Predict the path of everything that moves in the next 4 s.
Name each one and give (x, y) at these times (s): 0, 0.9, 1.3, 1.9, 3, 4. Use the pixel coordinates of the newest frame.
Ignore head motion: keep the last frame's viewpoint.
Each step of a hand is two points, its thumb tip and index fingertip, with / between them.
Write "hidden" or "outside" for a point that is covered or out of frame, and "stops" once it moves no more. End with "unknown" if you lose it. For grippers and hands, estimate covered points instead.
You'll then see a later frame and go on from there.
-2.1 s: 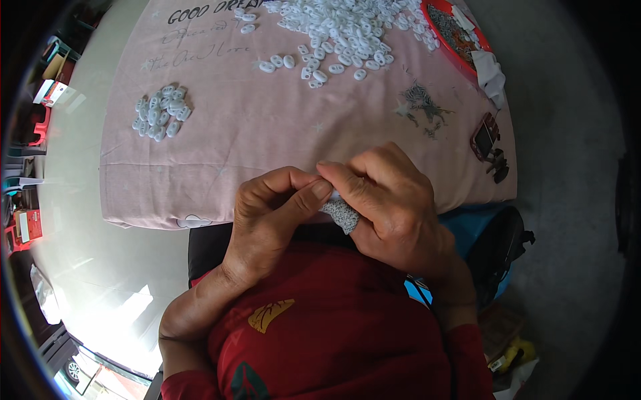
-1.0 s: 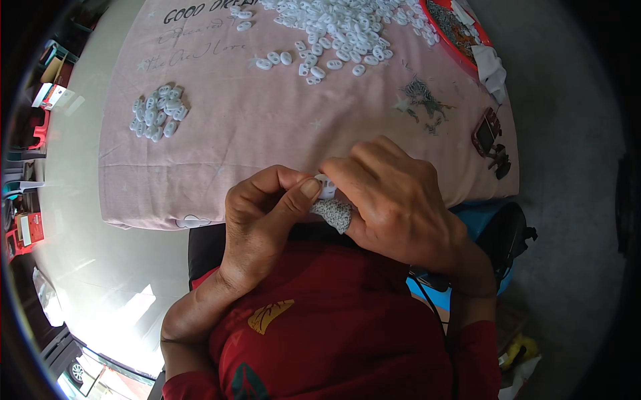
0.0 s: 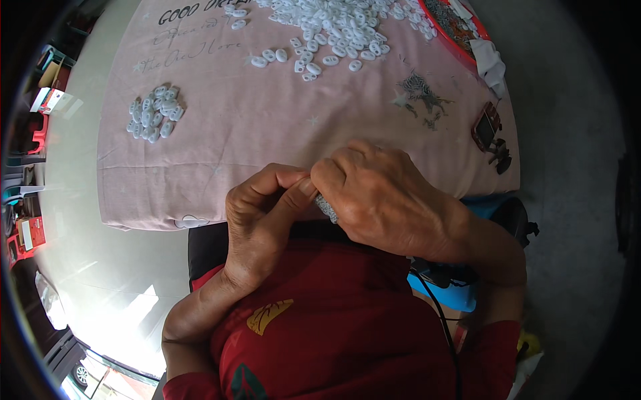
white oval plastic piece: (320, 175) (315, 155) hidden hidden (317, 172) (331, 184)
left hand: (311, 184)/(316, 184) (305, 164)/(309, 156) (305, 157)/(303, 143) (298, 163)/(305, 153) (305, 176)/(307, 170) (311, 182)/(320, 183)
right hand: (336, 186)/(340, 187) (343, 169)/(324, 147) (338, 159)/(324, 145) (346, 164)/(319, 149) (350, 179)/(329, 171) (340, 191)/(319, 157)

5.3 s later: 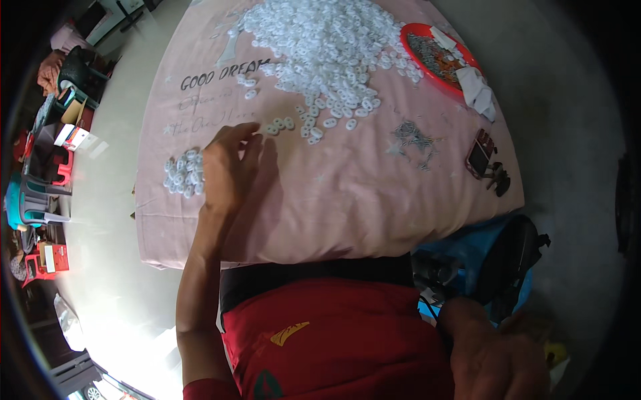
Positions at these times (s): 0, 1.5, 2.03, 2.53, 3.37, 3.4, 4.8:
white oval plastic piece: hidden (338, 206) (334, 221) (336, 226) (337, 226) (338, 225) (331, 225)
left hand: (257, 137)/(256, 124) (332, 209)/(334, 199) (330, 225)/(334, 216) (328, 229)/(333, 218) (331, 232)/(335, 220) (331, 232)/(335, 221) (327, 228)/(333, 220)

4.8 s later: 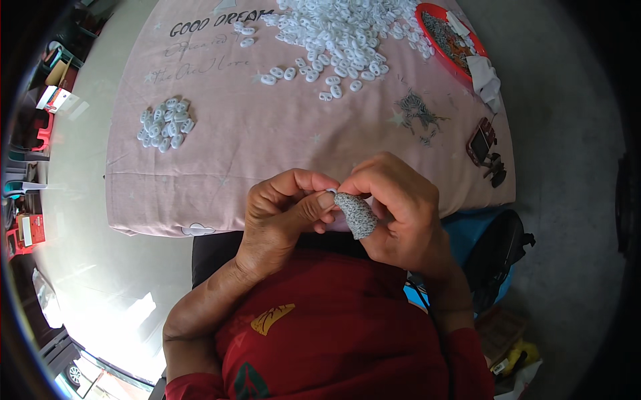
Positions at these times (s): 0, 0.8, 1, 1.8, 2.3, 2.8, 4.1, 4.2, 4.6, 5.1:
white oval plastic piece: (332, 192) (325, 179) (322, 185) (323, 170) (303, 160) (302, 161) (315, 170) (317, 172) (318, 172) (314, 167)
white oval plastic piece: (335, 91) (335, 91) (335, 91) (335, 91) (337, 92) (346, 102) (336, 166) (334, 168) (335, 166) (345, 154)
small metal pin: hidden hidden hidden (330, 172) (311, 161) (309, 161) (325, 171) (326, 174) (327, 174) (324, 169)
left hand: (327, 195)/(333, 186) (318, 184)/(328, 173) (319, 188)/(327, 178) (315, 175)/(324, 163) (296, 161)/(307, 161) (294, 161)/(304, 159) (310, 172)/(319, 168) (314, 174)/(321, 171) (315, 175)/(322, 171) (310, 171)/(316, 174)
right hand: (353, 201)/(351, 191) (353, 183)/(346, 172) (349, 190)/(340, 183) (347, 188)/(342, 175) (361, 105)/(349, 83) (359, 110)/(356, 94) (348, 171)/(341, 159) (346, 174)/(339, 162) (344, 176)/(335, 163) (354, 162)/(350, 149)

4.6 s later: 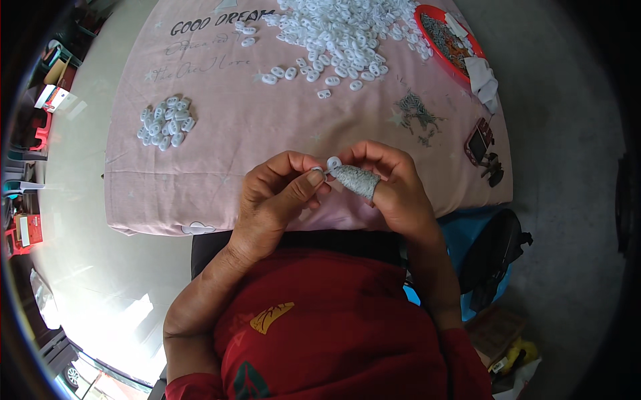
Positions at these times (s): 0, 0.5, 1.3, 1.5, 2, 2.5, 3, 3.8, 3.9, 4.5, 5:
white oval plastic piece: (317, 171) (314, 166) (327, 182) (328, 187) (327, 202) (322, 199) (301, 171) (308, 174) (300, 167) (310, 172) (320, 176)
white oval plastic piece: (335, 165) (344, 153) (345, 150) (345, 150) (345, 150) (345, 150) (345, 150) (345, 150) (345, 150) (354, 149) (347, 167)
small metal pin: (327, 173) (323, 167) (333, 186) (334, 192) (326, 186) (317, 181) (308, 175) (307, 172) (307, 172) (319, 171) (332, 178)
left hand: (315, 173)/(322, 170) (310, 169)/(315, 173) (323, 183)/(327, 185) (326, 189)/(330, 190) (325, 202)/(328, 205) (322, 200)/(327, 203) (298, 170)/(305, 177) (306, 174)/(313, 183) (297, 167)/(302, 179) (308, 171)/(313, 177) (322, 181)/(323, 186)
right hand: (343, 175)/(334, 162) (353, 161)/(349, 149) (353, 190)/(349, 177) (356, 194)/(352, 185) (344, 209)/(345, 201) (339, 211)/(338, 202) (373, 155)/(355, 132) (340, 181)/(332, 164) (370, 147)/(363, 126) (366, 166)/(357, 146) (359, 177)/(350, 158)

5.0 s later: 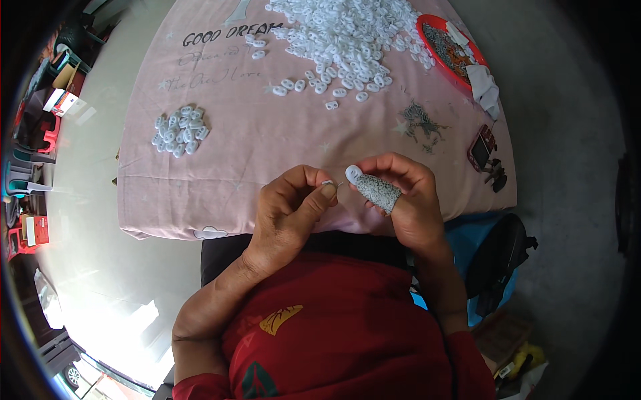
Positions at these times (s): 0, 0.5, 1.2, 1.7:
white oval plastic piece: (354, 174) (347, 180) (353, 167) (352, 158)
right hand: (365, 183)/(356, 166) (356, 193)/(349, 173) (365, 177)/(359, 158) (352, 191)/(346, 177)

